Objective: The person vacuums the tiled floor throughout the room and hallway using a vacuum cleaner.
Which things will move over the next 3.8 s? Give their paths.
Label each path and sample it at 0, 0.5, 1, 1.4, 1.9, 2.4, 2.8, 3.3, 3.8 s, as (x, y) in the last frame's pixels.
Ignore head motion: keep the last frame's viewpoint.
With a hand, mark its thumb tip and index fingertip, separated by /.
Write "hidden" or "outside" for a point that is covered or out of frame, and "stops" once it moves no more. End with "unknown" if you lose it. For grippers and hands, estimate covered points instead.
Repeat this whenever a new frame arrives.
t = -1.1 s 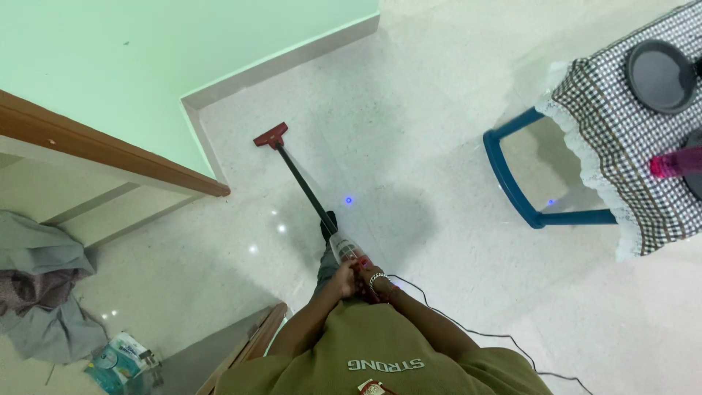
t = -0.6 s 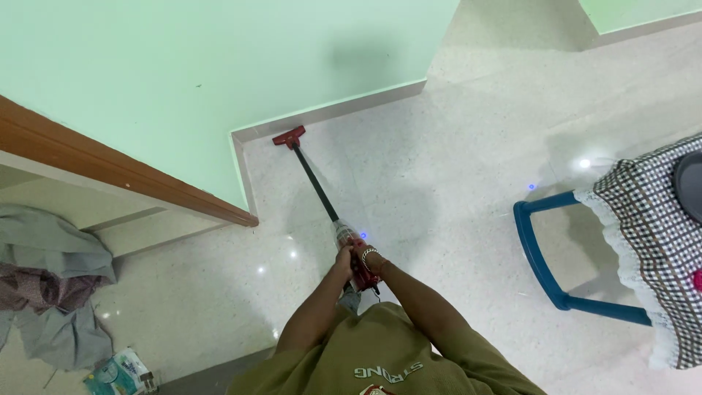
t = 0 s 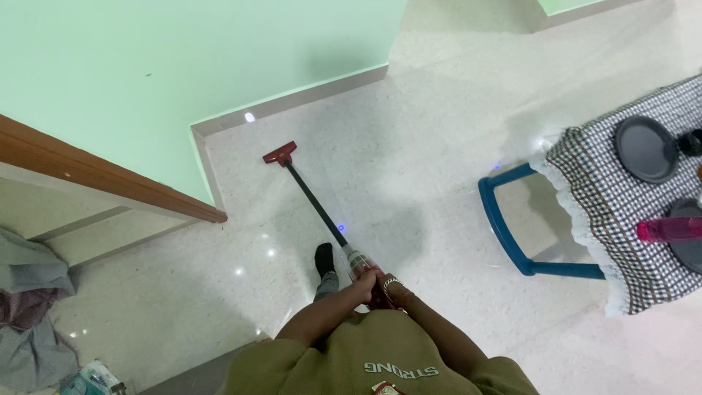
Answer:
red stick vacuum cleaner: (335, 230) (386, 287) (364, 234) (343, 190) (383, 267) (391, 263) (362, 203) (394, 251) (401, 234)
left hand: (381, 268)/(386, 271) (452, 349)/(454, 352) (407, 273)/(410, 272) (369, 206)/(375, 216) (437, 332)/(438, 344) (440, 318)/(443, 330) (392, 226)/(390, 233) (405, 279)/(407, 293) (406, 262)/(407, 273)
right hand: (365, 274)/(366, 285) (426, 357)/(426, 366) (391, 278)/(389, 286) (362, 214)/(353, 226) (417, 325)/(411, 334) (418, 318)/(411, 325) (376, 232)/(367, 236) (398, 281)/(388, 288) (401, 264)/(391, 270)

